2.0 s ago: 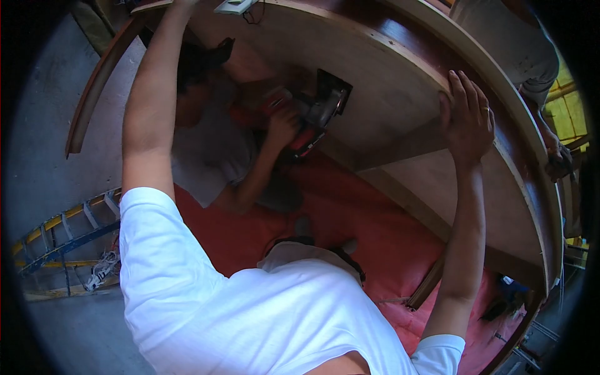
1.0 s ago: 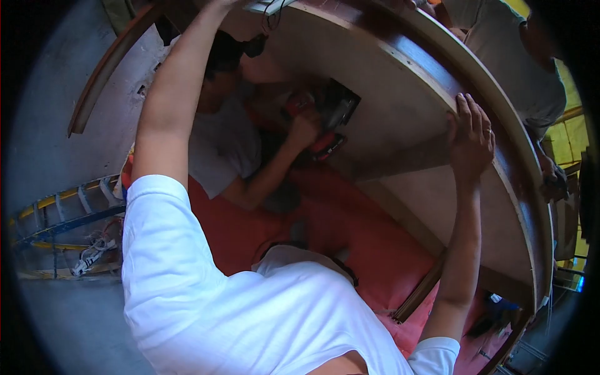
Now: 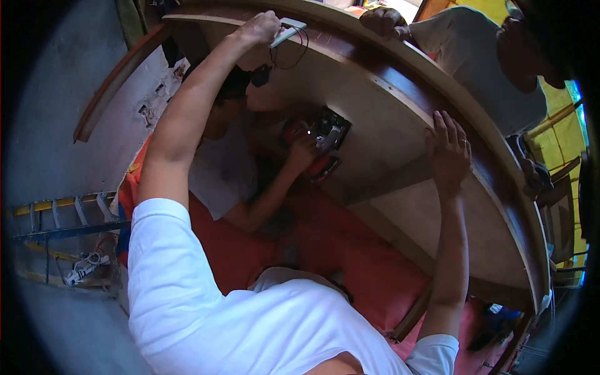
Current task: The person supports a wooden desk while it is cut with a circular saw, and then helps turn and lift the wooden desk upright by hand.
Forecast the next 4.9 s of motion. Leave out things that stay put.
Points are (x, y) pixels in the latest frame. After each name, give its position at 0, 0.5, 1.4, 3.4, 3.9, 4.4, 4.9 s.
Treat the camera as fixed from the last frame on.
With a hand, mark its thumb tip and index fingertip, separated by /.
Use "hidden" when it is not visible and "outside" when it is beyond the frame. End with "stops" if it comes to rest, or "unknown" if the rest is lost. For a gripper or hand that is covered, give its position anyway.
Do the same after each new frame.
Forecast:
large wooden desk: (394, 155) (396, 154) (397, 150) hidden (395, 148) (414, 175) (442, 201)
left hand: (280, 29)/(276, 27) (290, 22)/(281, 19) (301, 32)/(301, 30) unknown

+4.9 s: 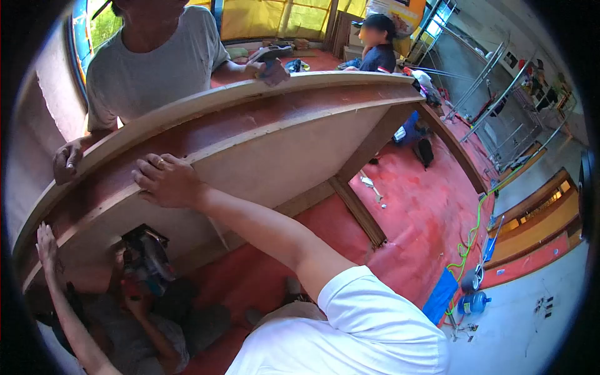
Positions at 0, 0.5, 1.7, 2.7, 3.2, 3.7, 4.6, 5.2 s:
large wooden desk: (234, 183) (211, 181) (149, 225) (152, 242) (161, 228) (160, 235) (263, 162) (244, 170)
left hand: (49, 227)/(41, 222) (45, 226)/(39, 221) (38, 230)/(35, 227) (38, 232)/(37, 230) (37, 232)/(35, 229) (41, 242)/(25, 233) (235, 323)/(228, 319) (329, 214)/(321, 209)
right hand: (143, 197)/(138, 173) (142, 195)/(137, 174) (139, 193)/(130, 175) (136, 196)/(126, 181) unknown

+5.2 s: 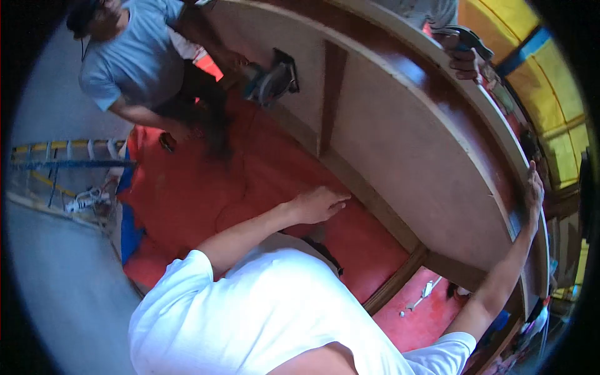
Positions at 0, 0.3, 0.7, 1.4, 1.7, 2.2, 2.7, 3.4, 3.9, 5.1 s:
large wooden desk: (375, 117) (371, 120) (374, 122) (356, 136) (357, 149) (327, 144) (283, 117) (333, 115) (462, 235) outside
left hand: (342, 206)/(349, 197) (277, 223)/(280, 214) (221, 255)/(220, 256) (242, 137)/(248, 124) (311, 119)/(308, 75) (346, 118)/(352, 83) (340, 135)/(347, 99) (345, 124)/(342, 100) (390, 155)/(406, 127) outside
right hand: (531, 170)/(533, 163) (533, 170)/(534, 164) (536, 180)/(536, 172) (535, 190)/(537, 180) (533, 185)/(534, 175) (536, 195)/(532, 195) (536, 208)/(532, 208) (543, 197)/(546, 188) (551, 223)/(548, 215) outside/(458, 371)

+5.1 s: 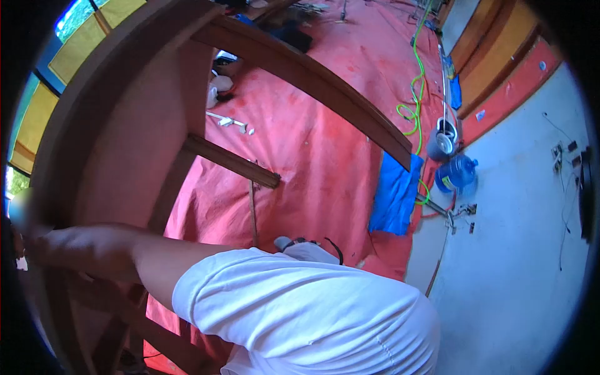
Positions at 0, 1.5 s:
large wooden desk: (117, 178) (332, 266)
left hand: (90, 248)/(71, 245) outside
right hand: (52, 244)/(54, 228) (405, 126)/(398, 125)

